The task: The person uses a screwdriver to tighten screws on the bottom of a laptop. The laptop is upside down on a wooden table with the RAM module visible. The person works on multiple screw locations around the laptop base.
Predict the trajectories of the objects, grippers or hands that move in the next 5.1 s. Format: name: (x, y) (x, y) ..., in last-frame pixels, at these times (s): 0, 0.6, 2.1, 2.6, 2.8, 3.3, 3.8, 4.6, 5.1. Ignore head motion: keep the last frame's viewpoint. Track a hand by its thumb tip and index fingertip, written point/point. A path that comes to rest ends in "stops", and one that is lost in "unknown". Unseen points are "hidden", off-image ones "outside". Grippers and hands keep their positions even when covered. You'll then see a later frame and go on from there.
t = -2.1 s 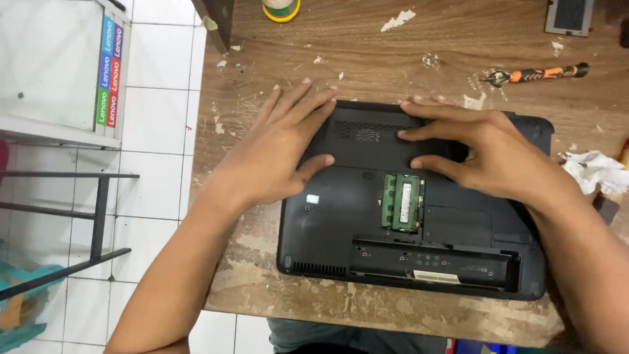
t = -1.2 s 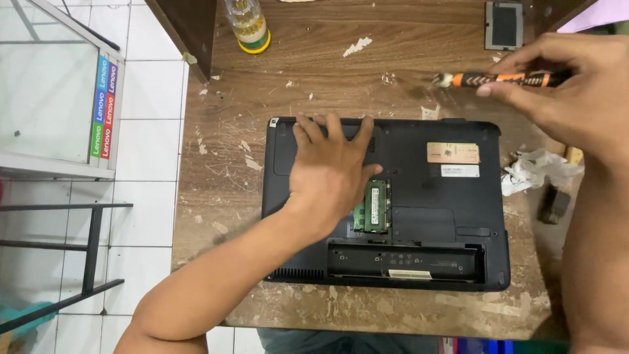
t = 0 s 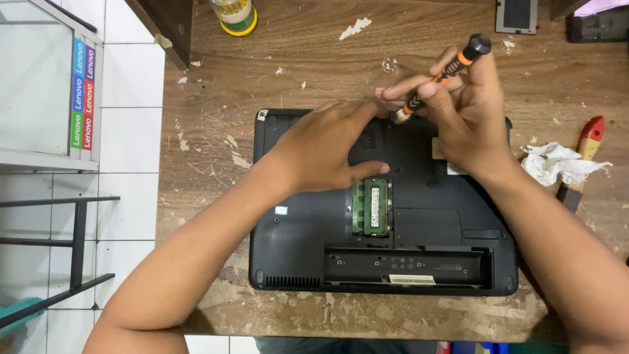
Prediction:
orange and black screwdriver: (439, 80) (428, 85) (437, 82) (435, 90) (438, 83) (441, 80) (437, 71) (422, 86) (430, 86)
left hand: (388, 171)/(387, 112) (449, 106)/(446, 59) (443, 88)/(450, 71) (446, 98)/(447, 85) (438, 89)/(448, 76) (432, 85)/(450, 73) (439, 78)/(444, 65) (455, 106)/(443, 73) (448, 94)/(448, 75)
right hand: (424, 86)/(436, 75) (388, 103)/(398, 104) (403, 106)/(427, 104) (399, 105)/(415, 110) (424, 107)/(417, 104) (426, 105)/(415, 91) (416, 107)/(413, 103) (394, 115)/(431, 110) (403, 104)/(424, 106)

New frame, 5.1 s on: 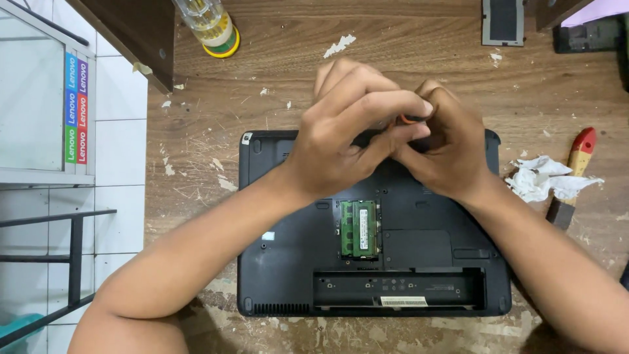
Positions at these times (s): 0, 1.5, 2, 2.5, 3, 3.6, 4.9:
orange and black screwdriver: (405, 121) (400, 127) (402, 127) (410, 122) (409, 113) (412, 133) (412, 123)
left hand: (424, 127)/(424, 108) (428, 137)/(428, 110) (429, 149)/(427, 112) (414, 127)/(430, 112) (415, 119)/(421, 105) (421, 134)/(429, 125) (416, 126)/(425, 115)
right hand: (385, 127)/(406, 130) (374, 137)/(401, 129) (370, 142)/(399, 129) (382, 132)/(402, 130) (391, 136)/(398, 127) (395, 142)/(399, 146) (390, 134)/(406, 132)

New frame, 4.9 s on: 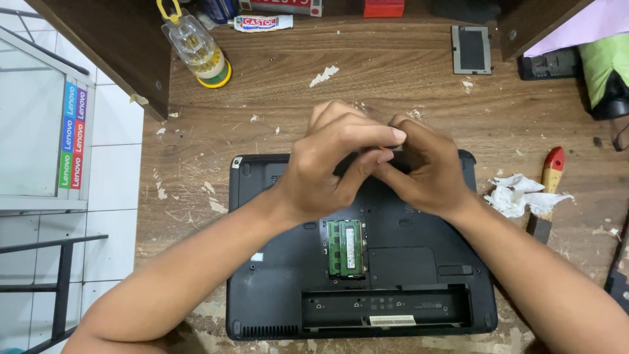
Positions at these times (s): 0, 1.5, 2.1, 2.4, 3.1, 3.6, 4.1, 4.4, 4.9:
orange and black screwdriver: (387, 148) (388, 144) (386, 136) (385, 145) (377, 133) (382, 132) (375, 130) (384, 138) (367, 135)
left hand: (389, 150)/(396, 140) (387, 150)/(405, 125) (380, 146)/(392, 98) (385, 151)/(396, 131) (381, 145)/(396, 109) (377, 142)/(386, 127) (379, 142)/(394, 95) (392, 150)/(382, 134) (388, 147)/(376, 123)
right hand: (369, 157)/(384, 155) (370, 159)/(378, 163) (367, 158)/(367, 141) (364, 167)/(373, 155) (372, 158)/(367, 141) (370, 158)/(369, 157) (369, 160)/(364, 141) (362, 160)/(376, 146) (360, 159)/(388, 157)

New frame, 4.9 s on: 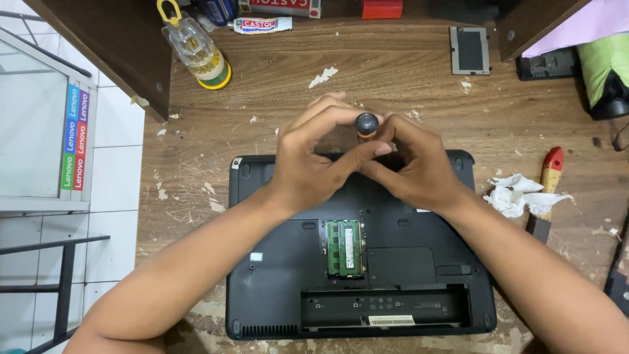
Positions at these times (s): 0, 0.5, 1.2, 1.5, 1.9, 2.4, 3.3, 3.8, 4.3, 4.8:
orange and black screwdriver: (365, 136) (381, 134) (372, 141) (379, 144) (380, 138) (381, 137) (370, 136) (380, 135) (366, 125) (379, 140)
left hand: (385, 148)/(373, 124) (383, 142)/(393, 120) (388, 148)/(377, 132) (387, 152)/(389, 128) (382, 142)/(387, 129) (383, 142)/(391, 127) (385, 149)/(382, 125) (379, 145)/(388, 127) (379, 139)/(379, 121) (384, 153)/(386, 132)
right hand: (358, 159)/(385, 157) (366, 157)/(378, 152) (357, 161)/(373, 152) (362, 158)/(372, 146) (372, 157)/(368, 157) (372, 159)/(364, 156) (357, 163)/(361, 146) (357, 163)/(363, 140) (357, 159)/(376, 153) (358, 160)/(378, 151)

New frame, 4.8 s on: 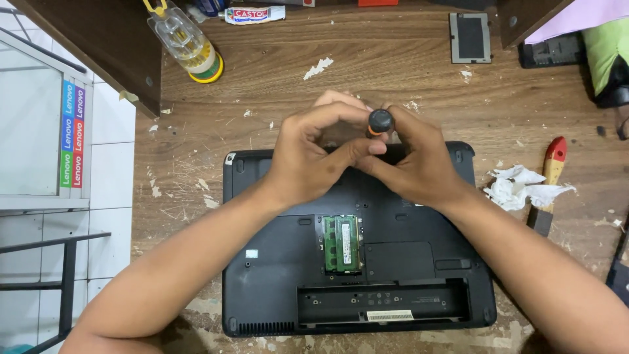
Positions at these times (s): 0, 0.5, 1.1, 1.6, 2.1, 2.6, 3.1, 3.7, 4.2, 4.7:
orange and black screwdriver: (374, 133) (378, 130) (372, 155) (370, 161) (380, 171) (373, 165) (368, 167) (368, 179) (376, 179) (374, 182)
left hand: (380, 146)/(381, 124) (386, 142)/(376, 121) (389, 159)/(375, 149) (385, 170)/(367, 161) (380, 171)/(390, 149) (379, 180)/(390, 155) (383, 186)/(385, 168) (377, 191)/(387, 168) (382, 196)/(393, 168) (383, 195)/(388, 174)
right hand: (354, 154)/(375, 144) (354, 157)/(363, 134) (364, 183)/(356, 160) (364, 186)/(354, 167) (371, 192)/(384, 183) (358, 200)/(356, 165) (349, 200)/(356, 183) (358, 205)/(355, 183) (363, 197)/(366, 191) (358, 206)/(357, 186)

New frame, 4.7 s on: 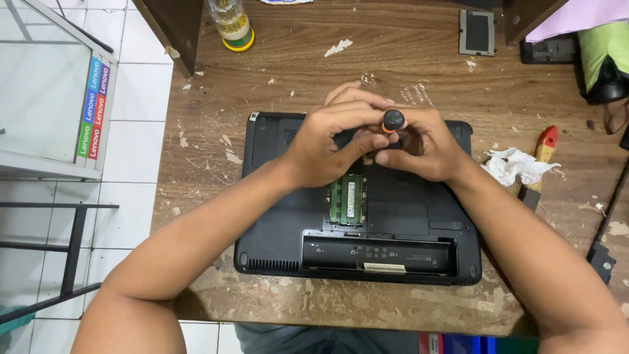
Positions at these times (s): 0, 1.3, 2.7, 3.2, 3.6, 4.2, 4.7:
left hand: (391, 140)/(397, 122) (393, 146)/(388, 121) (390, 149)/(383, 119) (386, 151)/(380, 121) (388, 152)/(376, 125) (384, 142)/(373, 118) (389, 155)/(379, 131)
right hand: (367, 161)/(368, 143) (362, 161)/(375, 146) (374, 156)/(369, 144) (369, 161)/(361, 144) (369, 159)/(372, 153) (366, 160)/(384, 146) (366, 164)/(385, 152)

